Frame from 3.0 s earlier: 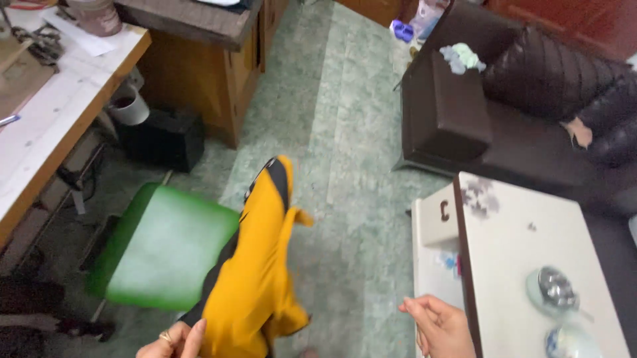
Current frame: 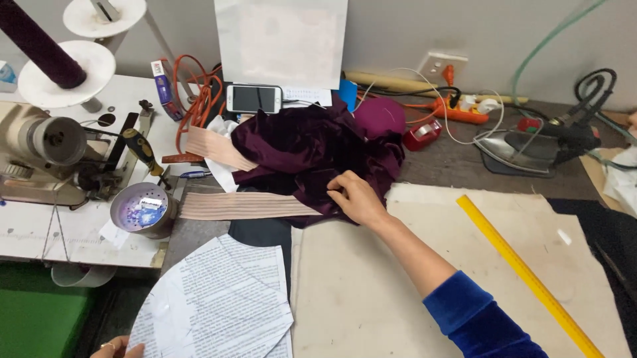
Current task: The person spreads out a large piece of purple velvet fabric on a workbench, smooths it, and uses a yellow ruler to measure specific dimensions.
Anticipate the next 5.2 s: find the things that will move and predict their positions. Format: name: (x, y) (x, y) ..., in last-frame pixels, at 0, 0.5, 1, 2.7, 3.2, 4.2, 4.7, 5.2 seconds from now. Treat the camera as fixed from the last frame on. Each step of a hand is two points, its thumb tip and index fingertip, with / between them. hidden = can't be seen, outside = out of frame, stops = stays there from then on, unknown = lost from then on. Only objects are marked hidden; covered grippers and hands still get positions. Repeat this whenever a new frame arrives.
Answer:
small purple velvet scrap: hidden hidden hidden (461, 188) (447, 204) (461, 157) stops
small purple velvet scrap: hidden hidden hidden (459, 281) (371, 299) (481, 183) (458, 193) (458, 193)
printed paper pattern piece: (214, 303) (237, 278) stops
right hand: (333, 193)/(331, 188) (304, 170)/(306, 140) (354, 186)/(366, 155) (479, 238)/(472, 240) (469, 223)/(475, 216) (480, 193)/(487, 174) (323, 172)/(325, 150) (331, 136)/(329, 129)

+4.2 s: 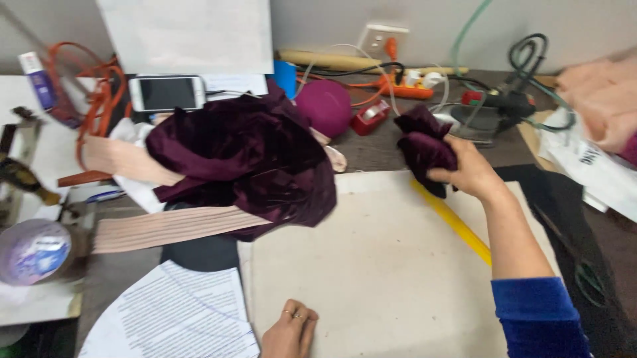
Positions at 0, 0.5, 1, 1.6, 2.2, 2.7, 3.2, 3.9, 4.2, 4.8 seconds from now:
large purple velvet fabric: (249, 164) (234, 159) (237, 157) (345, 226) (351, 224) (407, 236) (414, 180) (371, 194) (371, 201) (371, 201)
narrow purple velvet strip: hidden hidden hidden hidden hidden hidden (500, 307) (396, 251) (375, 249) (563, 346)
small purple velvet scrap: (428, 159) (407, 172) stops
left hand: (314, 320)/(314, 318) (309, 321)/(310, 321) (308, 318)/(303, 322) (317, 276)/(301, 260) (322, 262)/(325, 261) (317, 281)/(329, 252) (511, 149)/(488, 154) (345, 157)/(339, 130) (360, 258)/(365, 225) unknown
right hand: (428, 174)/(432, 152) (259, 172)/(257, 146) (260, 130)/(256, 122) (514, 274)/(522, 270) (476, 255)/(472, 224) outside (611, 230)/(621, 215) (379, 247)/(379, 245) (363, 248)/(360, 246) (569, 323)/(551, 322)

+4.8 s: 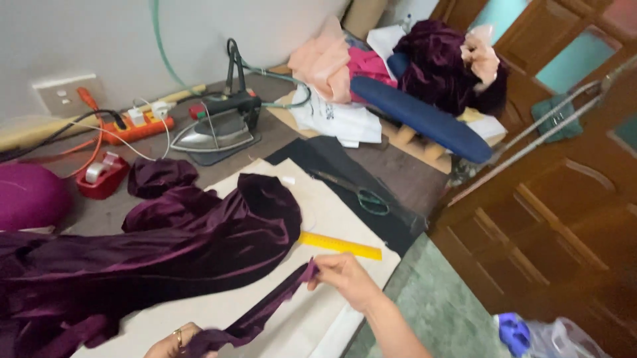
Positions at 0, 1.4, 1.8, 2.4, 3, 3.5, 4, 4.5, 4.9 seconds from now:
narrow purple velvet strip: (259, 313) (303, 318) (298, 311) (276, 349) outside outside outside stops
yellow ruler: (333, 245) (333, 245) (333, 245) (333, 245) (333, 245) (333, 245) (328, 250) (369, 225) (348, 278)
right hand: (309, 268)/(300, 276) (301, 297)/(296, 291) (327, 235)/(326, 231) (332, 252)/(333, 248) (345, 256)/(340, 245) (344, 259)/(338, 248) (344, 257)/(340, 242) (412, 219)/(418, 226) (403, 237)/(407, 240)

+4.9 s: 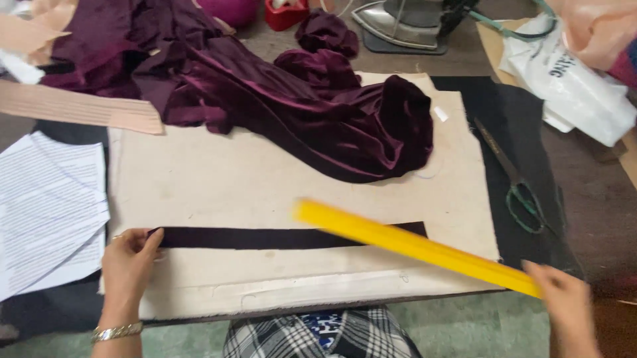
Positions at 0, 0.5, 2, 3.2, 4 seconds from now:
large purple velvet fabric: (289, 109) (289, 109) (289, 109) (295, 114) (309, 147)
narrow purple velvet strip: (284, 239) (289, 231) (290, 238) (73, 224) (84, 216)
yellow ruler: (423, 250) (285, 245) (345, 151) (574, 147) (574, 147)
left hand: (160, 232)/(156, 238) (135, 242)/(145, 241) (158, 240)/(147, 231) (68, 226)/(21, 199) (324, 250)/(315, 241)
right hand: (529, 269)/(530, 277) (393, 237)/(403, 242) (432, 226)/(431, 231) (362, 122)/(367, 107) (348, 243)/(353, 242)

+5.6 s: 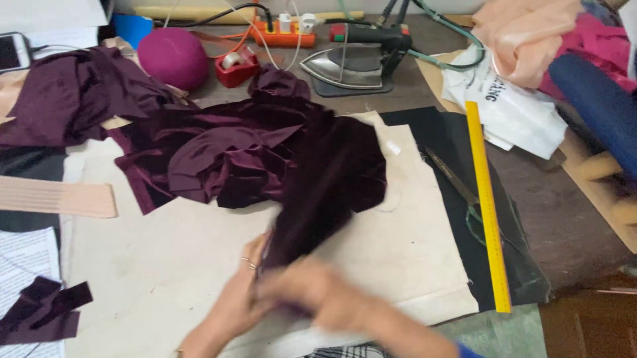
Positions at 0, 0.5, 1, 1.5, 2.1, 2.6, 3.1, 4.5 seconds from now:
large purple velvet fabric: (289, 174) (256, 178) (223, 182) (261, 188) (320, 180) (259, 174) (242, 143) (284, 212)
right hand: (294, 321)/(268, 288) (343, 211)/(344, 175) (413, 123)/(410, 112) (350, 231)/(318, 226) (536, 112)/(529, 110) (446, 133)/(439, 125) (568, 33)/(547, 21) (343, 245)/(334, 247)

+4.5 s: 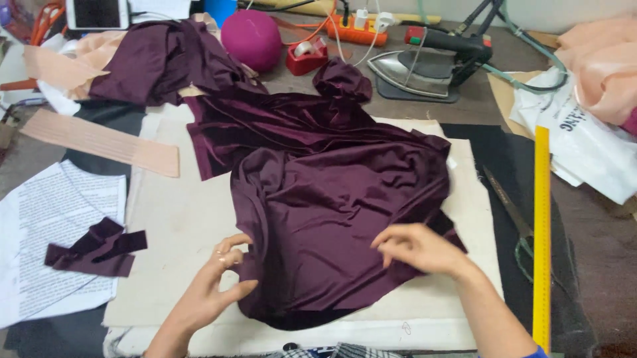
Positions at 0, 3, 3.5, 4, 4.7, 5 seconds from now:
large purple velvet fabric: (328, 204) hidden hidden (310, 178) (315, 192) (311, 179)

